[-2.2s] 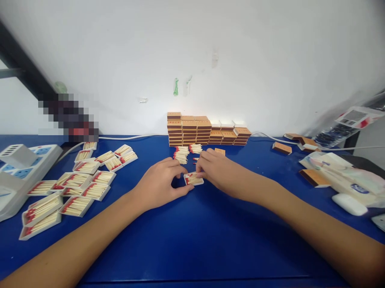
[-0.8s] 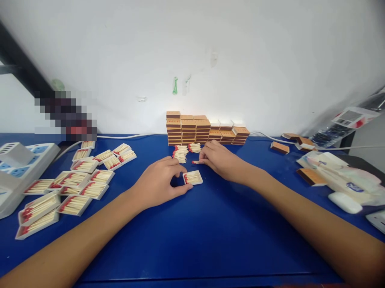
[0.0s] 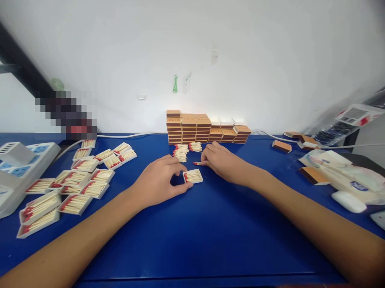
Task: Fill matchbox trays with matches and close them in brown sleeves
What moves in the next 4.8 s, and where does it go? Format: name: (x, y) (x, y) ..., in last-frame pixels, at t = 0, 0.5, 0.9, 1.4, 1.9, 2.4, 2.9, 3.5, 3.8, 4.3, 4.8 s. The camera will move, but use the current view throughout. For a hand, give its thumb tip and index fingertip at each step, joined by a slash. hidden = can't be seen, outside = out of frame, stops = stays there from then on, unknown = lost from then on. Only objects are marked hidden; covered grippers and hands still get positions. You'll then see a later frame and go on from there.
small bunch of red-tipped matches: (199, 163) (192, 173) (192, 175) hidden hidden hidden hidden hidden hidden hidden hidden
small bunch of red-tipped matches: hidden hidden hidden (196, 152) (197, 155) (191, 172) hidden hidden hidden hidden hidden
right hand: (199, 161)/(204, 165) (194, 171)/(196, 176) (197, 170)/(198, 172) (198, 153)/(199, 153) (198, 154)/(201, 157) (195, 171)/(196, 173) (199, 161)/(201, 162) (197, 171)/(200, 176) (196, 163)/(195, 165) (199, 152)/(199, 152) (199, 155)/(202, 158)

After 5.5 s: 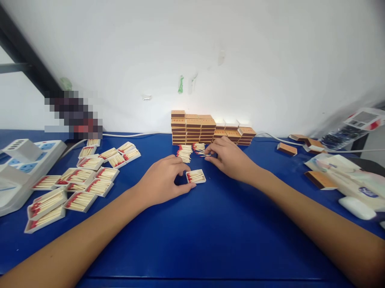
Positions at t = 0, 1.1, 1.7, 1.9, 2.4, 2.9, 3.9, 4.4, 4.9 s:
white matchbox tray: (196, 177) (196, 177) (195, 175) (195, 175) (195, 175) (207, 180) (245, 160) (232, 164) (225, 163)
brown matchbox sleeve: (226, 152) (226, 152) (226, 152) (226, 152) (226, 152) (226, 152) (219, 162) (212, 170) (210, 165)
small bunch of red-tipped matches: (203, 155) (201, 158) (195, 171) (195, 173) hidden hidden hidden hidden hidden
left hand: (194, 184)/(191, 175) (194, 185)/(190, 176) (193, 183)/(189, 174) (194, 183)/(189, 174) (195, 183)/(189, 175) (209, 187)/(203, 179) (219, 171)/(215, 162) (208, 177)/(207, 166) (204, 173)/(204, 161)
right hand: (207, 156)/(207, 157) (203, 155)/(204, 155) (197, 169)/(202, 172) (198, 170)/(202, 172) (200, 171)/(201, 174) (217, 191)/(209, 178) (257, 167)/(240, 156) (241, 169)/(227, 156) (229, 168)/(221, 155)

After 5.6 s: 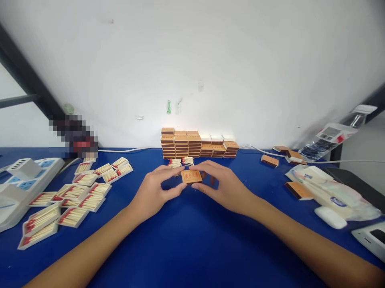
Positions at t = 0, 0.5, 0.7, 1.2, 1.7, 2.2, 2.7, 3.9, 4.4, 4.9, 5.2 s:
brown matchbox sleeve: (191, 177) (178, 131) stops
white matchbox tray: (227, 138) (227, 138) (227, 138) (227, 138) (228, 138) (230, 138) (182, 191) (184, 188) (185, 189) stops
small bunch of red-tipped matches: hidden hidden hidden hidden hidden hidden hidden (189, 178) (186, 190) stops
left hand: (184, 183)/(185, 167) (167, 168)/(167, 163) (165, 162)/(162, 156) (169, 150)/(164, 148) (166, 161)/(161, 155) (169, 175)/(169, 173) (185, 199)/(179, 181) (181, 194)/(178, 185) (185, 198)/(179, 188) stops
right hand: (195, 183)/(188, 168) (180, 133)/(181, 131) (182, 131)/(183, 132) (197, 143)/(201, 140) (229, 137)/(227, 140) (231, 137)/(230, 142) (192, 189)/(191, 195) (195, 176)/(197, 180) (192, 188)/(193, 190) (188, 187)/(190, 191) (191, 166)/(190, 165)

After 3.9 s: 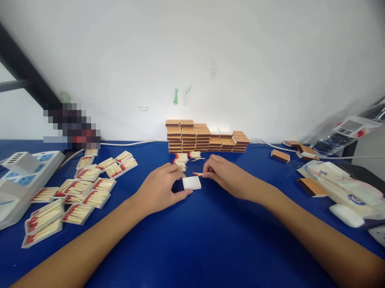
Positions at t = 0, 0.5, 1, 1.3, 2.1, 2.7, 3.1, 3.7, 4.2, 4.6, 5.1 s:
white matchbox tray: (192, 183) (194, 185) (194, 186) (194, 187) (192, 183) (192, 185) (196, 193) (193, 189) (190, 185) (191, 187) (188, 184)
small bunch of red-tipped matches: (198, 174) (195, 186) (195, 188) (193, 188) (192, 185) hidden hidden hidden hidden hidden hidden
small bunch of red-tipped matches: (198, 159) (198, 159) (198, 159) (196, 160) (196, 174) (191, 186) hidden hidden hidden hidden hidden
small bunch of red-tipped matches: hidden hidden hidden hidden hidden hidden (180, 168) (183, 167) (188, 182) (191, 186) hidden
left hand: (190, 190)/(186, 181) (194, 194)/(187, 183) (194, 196)/(188, 184) (194, 195)/(187, 185) (193, 192)/(185, 183) (193, 194)/(186, 184) (195, 202)/(188, 191) (191, 197)/(184, 188) (190, 192)/(180, 186) (190, 195)/(182, 187) (187, 192)/(178, 186)
right hand: (204, 172)/(206, 176) (201, 184)/(202, 185) (197, 183)/(200, 187) (199, 161)/(198, 159) (200, 171)/(202, 175) (195, 182)/(198, 187) (185, 168)/(187, 166) (186, 164)/(191, 167) (191, 183)/(194, 186) (192, 179)/(193, 182) (190, 170)/(195, 174)

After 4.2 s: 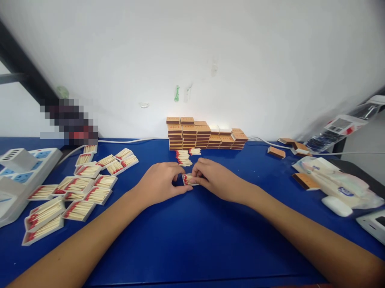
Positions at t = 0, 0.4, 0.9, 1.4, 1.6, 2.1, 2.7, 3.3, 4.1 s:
small bunch of red-tipped matches: hidden hidden (189, 166) (188, 179) (189, 179) hidden hidden hidden hidden
right hand: (192, 178)/(196, 181) (193, 174)/(194, 177) (191, 166)/(196, 170) (191, 180)/(195, 184) (194, 178)/(196, 181) (193, 179)/(194, 182) (194, 179)/(194, 183) (192, 178)/(192, 181) (191, 174)/(192, 177)

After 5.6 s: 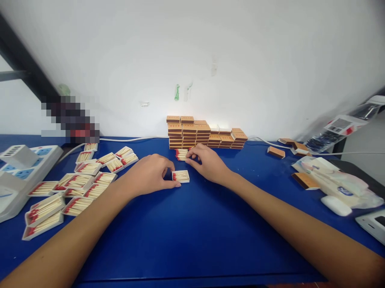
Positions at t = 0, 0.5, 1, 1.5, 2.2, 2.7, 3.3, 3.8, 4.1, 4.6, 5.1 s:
white matchbox tray: (180, 176) (181, 176) (181, 175) (181, 176) (184, 178) (184, 178) (185, 179) (183, 176) (185, 178) (189, 175) (185, 180)
small bunch of red-tipped matches: (182, 159) (185, 163) (188, 165) (181, 173) (184, 176) hidden hidden hidden hidden hidden hidden
left hand: (181, 184)/(172, 178) (181, 184)/(173, 177) (180, 183)/(173, 177) (180, 183)/(173, 177) (182, 184)/(174, 179) (182, 185)/(175, 179) (183, 186)/(177, 179) (181, 183)/(173, 178) (183, 185)/(176, 178) (189, 184)/(182, 176) (185, 188)/(178, 180)
right hand: (187, 161)/(188, 162) (187, 164)/(191, 165) (191, 165)/(194, 168) (186, 176)/(188, 178) (187, 175)/(190, 178) (189, 175)/(190, 178) (189, 169)/(190, 170) (188, 174)/(190, 177) (191, 162)/(186, 161) (236, 131)/(236, 133) (189, 163)/(187, 161)

